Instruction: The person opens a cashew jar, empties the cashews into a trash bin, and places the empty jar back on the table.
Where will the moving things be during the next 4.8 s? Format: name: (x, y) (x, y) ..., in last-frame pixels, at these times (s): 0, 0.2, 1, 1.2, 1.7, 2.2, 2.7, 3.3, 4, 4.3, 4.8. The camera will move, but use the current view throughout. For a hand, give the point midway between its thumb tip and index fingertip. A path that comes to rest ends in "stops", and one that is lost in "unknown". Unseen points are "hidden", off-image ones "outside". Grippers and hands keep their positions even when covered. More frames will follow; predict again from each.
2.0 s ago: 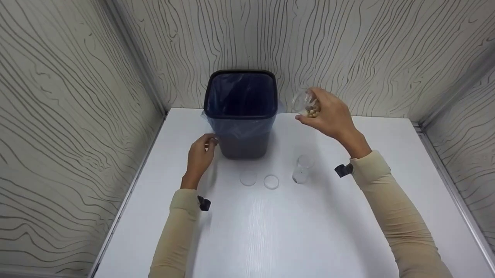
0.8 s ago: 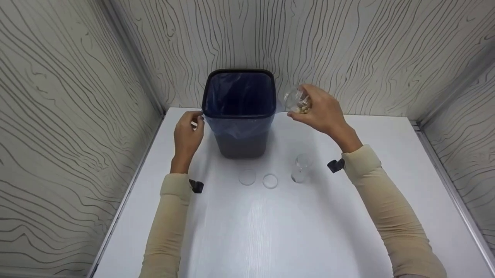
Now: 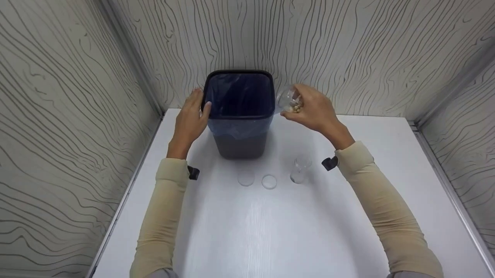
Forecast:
large clear glass jar: (291, 100) (289, 100) (284, 98) (284, 97) (283, 96) (282, 95) (281, 94) stops
left hand: (212, 103) (215, 101) (222, 98) stops
right hand: (292, 108) (291, 108) (288, 107) (287, 106) (286, 105) (286, 104) (286, 102) (285, 102) stops

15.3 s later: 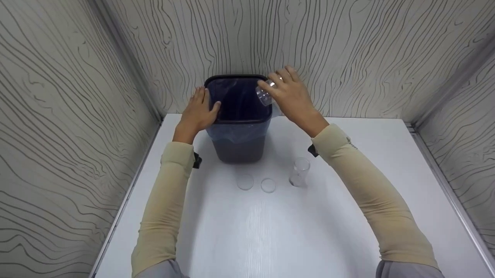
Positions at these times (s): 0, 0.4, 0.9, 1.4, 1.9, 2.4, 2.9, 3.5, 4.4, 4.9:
right hand: (274, 92) (274, 92) (270, 95) (270, 95) (271, 96) (271, 95) (272, 95) (273, 96) (278, 100) (282, 103)

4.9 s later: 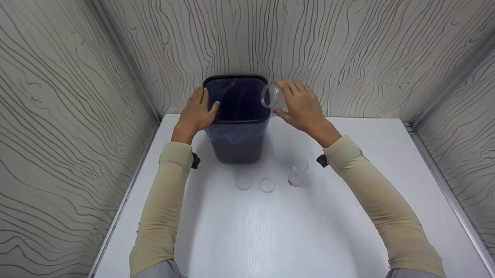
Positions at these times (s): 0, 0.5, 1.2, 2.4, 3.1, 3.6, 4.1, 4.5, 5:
large clear glass jar: (274, 97) (278, 99) (284, 100) (297, 101) (306, 103) (311, 105) (313, 107) (317, 109) (320, 111)
right hand: (281, 103) (284, 105) (290, 107) (302, 108) (309, 111) (313, 113) (315, 114) (318, 116) (323, 118)

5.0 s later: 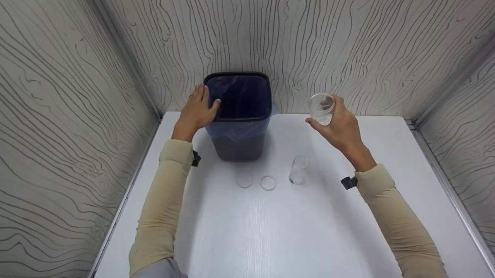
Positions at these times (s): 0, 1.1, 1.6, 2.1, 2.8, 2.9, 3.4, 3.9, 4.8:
large clear glass jar: (322, 109) (327, 116) (330, 119) (332, 124) (335, 130) (335, 131) (335, 136) (335, 138) (333, 146)
right hand: (324, 116) (329, 123) (331, 126) (333, 129) (336, 134) (336, 135) (337, 140) (336, 143) (336, 151)

